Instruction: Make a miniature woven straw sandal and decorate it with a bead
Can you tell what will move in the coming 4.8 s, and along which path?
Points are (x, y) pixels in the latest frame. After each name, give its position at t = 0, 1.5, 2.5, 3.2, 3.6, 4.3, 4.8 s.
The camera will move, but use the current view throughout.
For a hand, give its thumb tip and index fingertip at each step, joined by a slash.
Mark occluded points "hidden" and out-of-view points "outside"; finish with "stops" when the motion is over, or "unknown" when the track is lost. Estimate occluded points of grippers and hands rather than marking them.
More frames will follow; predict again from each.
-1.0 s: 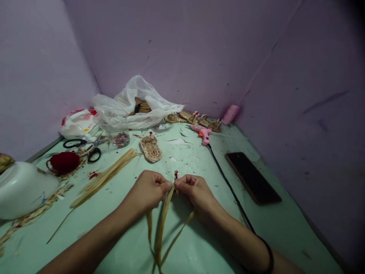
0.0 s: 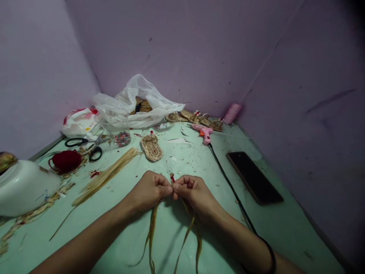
straw braid tied with red yarn: (172, 190) (172, 190) (176, 185) (168, 189) (166, 194) (168, 189) (168, 188)
left hand: (174, 191)/(173, 198) (174, 188)/(170, 193) (176, 203)/(179, 202) (172, 176)/(166, 185) (173, 181)/(164, 188) (168, 190)/(167, 197) (167, 189)/(167, 192)
right hand: (171, 187)/(175, 192) (175, 188)/(177, 194) (177, 183)/(181, 185) (169, 186)/(171, 193) (167, 198)/(168, 204) (169, 187)/(171, 193) (172, 189)/(173, 196)

